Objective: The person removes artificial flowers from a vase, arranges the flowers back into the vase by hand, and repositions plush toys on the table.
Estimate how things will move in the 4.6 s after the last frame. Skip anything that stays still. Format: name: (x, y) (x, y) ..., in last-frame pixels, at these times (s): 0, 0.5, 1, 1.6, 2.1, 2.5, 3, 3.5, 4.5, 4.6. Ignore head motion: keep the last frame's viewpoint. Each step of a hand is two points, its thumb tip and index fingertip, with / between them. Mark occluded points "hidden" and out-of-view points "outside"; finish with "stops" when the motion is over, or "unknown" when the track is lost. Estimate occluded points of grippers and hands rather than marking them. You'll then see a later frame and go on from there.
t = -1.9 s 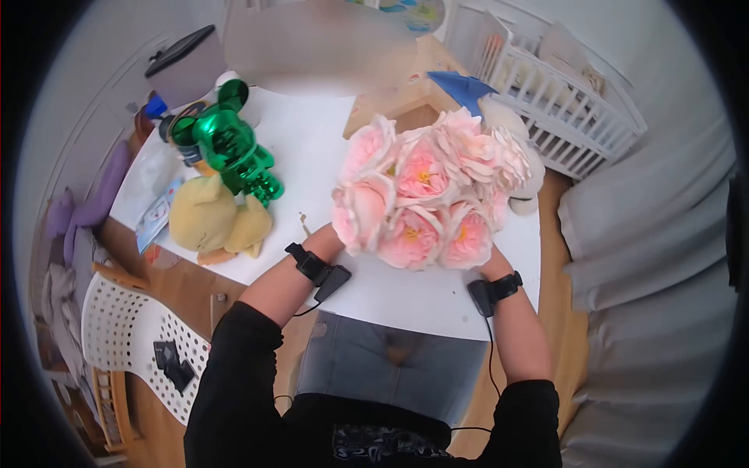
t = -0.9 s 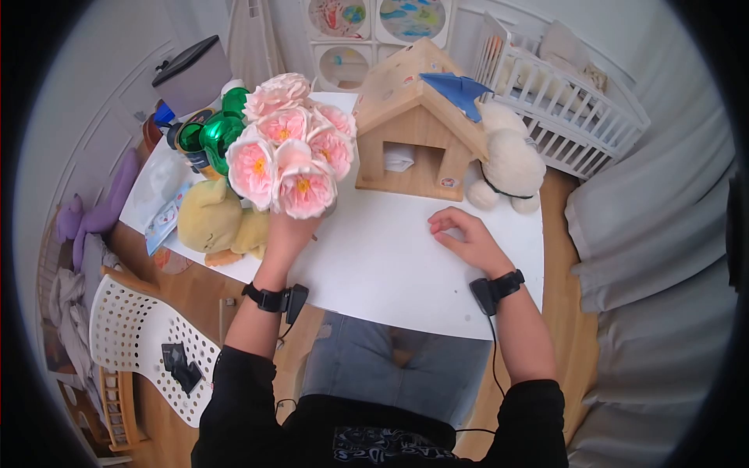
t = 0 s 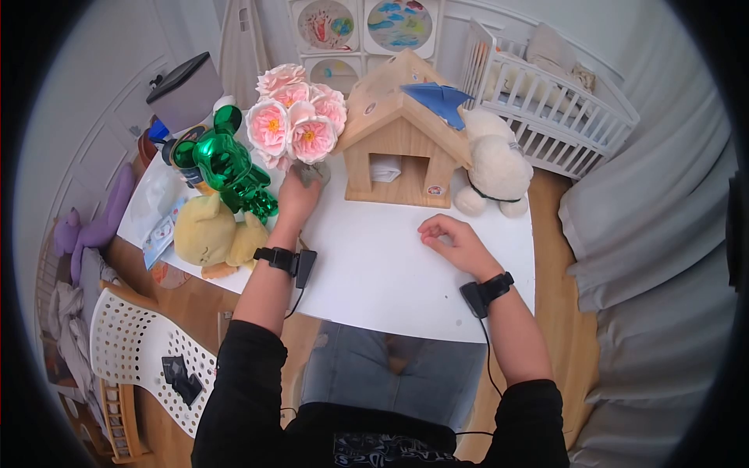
yellow plush toy: (218, 233) (218, 233) (218, 233) (265, 243) (312, 213) (322, 202) stops
left hand: (318, 179)/(297, 168) (202, 272)/(190, 256) (186, 250)/(168, 234) (256, 270)/(214, 241) (314, 242)/(264, 208) (316, 233)/(287, 196) (246, 218)/(216, 207) (262, 211)/(236, 195) stops

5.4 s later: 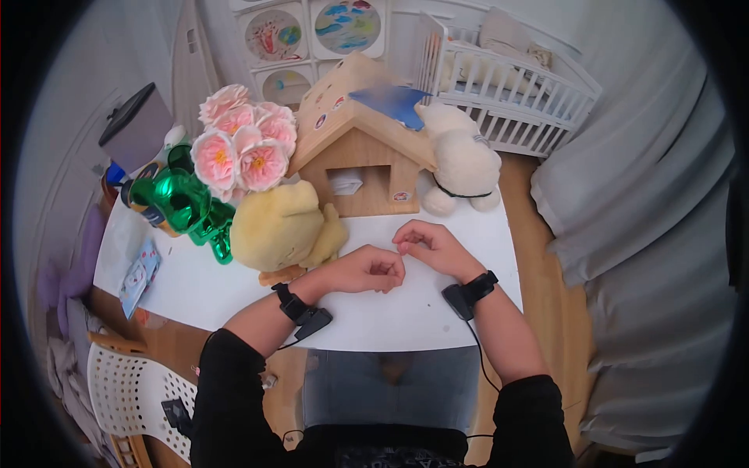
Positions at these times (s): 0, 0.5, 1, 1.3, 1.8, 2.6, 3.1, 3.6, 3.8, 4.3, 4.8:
white plush rabbit with green ribbon: (461, 160) (461, 160) (461, 156) (495, 150) (554, 179) (421, 216) (434, 209) (439, 211) (441, 209) stops
left hand: (397, 287)/(396, 287) (394, 288)/(395, 285) (392, 288)/(395, 283) (390, 286)/(395, 281) (392, 269)/(399, 217) (391, 267)/(393, 229) (392, 256)/(395, 224) (379, 241)/(392, 224) (380, 245)/(390, 234) (381, 247)/(392, 242) (381, 248)/(388, 246)
right hand: (401, 247)/(397, 242) (470, 157)/(482, 137) (454, 187)/(485, 168) (515, 183)/(519, 177) (521, 201)/(500, 181) (458, 245)/(444, 211) (454, 261)/(441, 225) (465, 229)/(452, 208) (472, 200)/(459, 191) (460, 220)/(463, 199) (463, 227)/(458, 210)

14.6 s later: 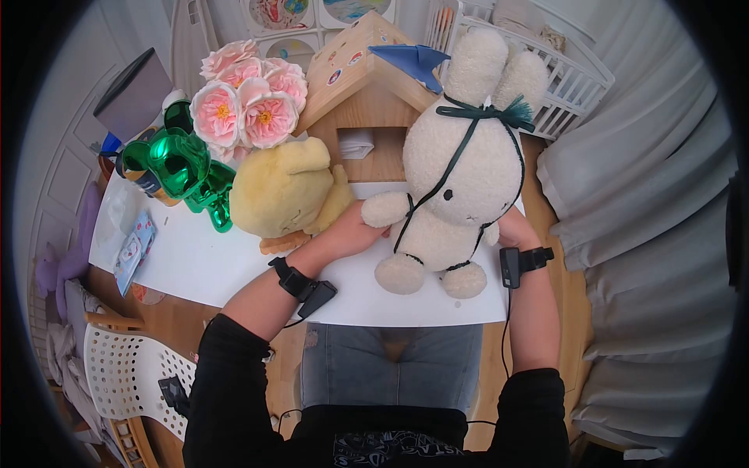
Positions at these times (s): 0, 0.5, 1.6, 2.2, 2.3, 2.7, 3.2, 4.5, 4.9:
white plush rabbit with green ribbon: (459, 178) (459, 178) (487, 186) (486, 157) (483, 152) (484, 127) (507, 139) (477, 137) (477, 137)
right hand: (471, 198)/(464, 184) (471, 198)/(463, 185) (502, 249)/(485, 198) (506, 177)/(498, 169) (512, 169)/(506, 160) (506, 165)/(523, 149) (515, 172)/(544, 147) (450, 222)/(445, 215) (450, 220)/(445, 212)

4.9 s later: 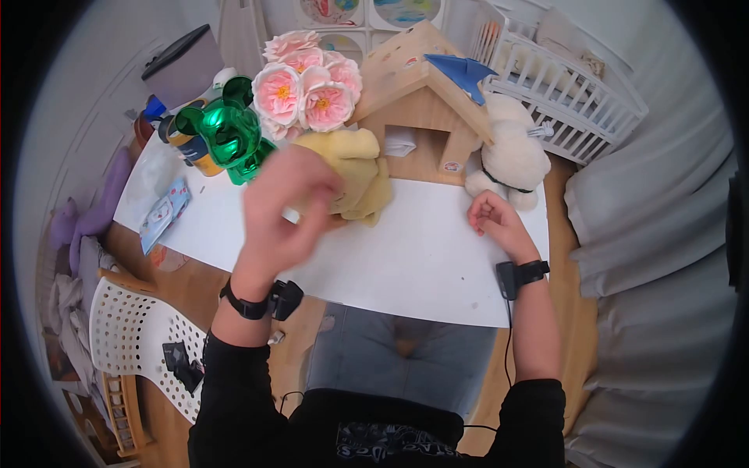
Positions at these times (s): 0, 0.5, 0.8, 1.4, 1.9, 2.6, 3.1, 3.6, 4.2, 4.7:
bunch of pink artificial flowers: (307, 85) (307, 85) (307, 85) (307, 85) (307, 85) (307, 85) (306, 84) (326, 153) (480, 232) (483, 231)
yellow plush toy: (345, 175) (331, 180) (315, 208) (315, 269) (236, 232) (230, 234) stops
left hand: (330, 198)/(340, 190) (326, 201)/(297, 163) (295, 240)/(263, 207) (311, 293)/(301, 242) (229, 257)/(231, 223) (337, 191)/(315, 163) (333, 135)/(312, 126) (354, 196)/(331, 173) (431, 214)/(433, 176) (442, 269)/(464, 237)
right hand: (479, 224)/(475, 215) (478, 223)/(476, 215) (479, 223)/(475, 215) (477, 224)/(474, 217) (476, 223)/(473, 217) (476, 222)/(475, 216) (475, 224)/(474, 215) (475, 225)/(473, 216) (480, 246)/(474, 213) (478, 300)/(467, 270)

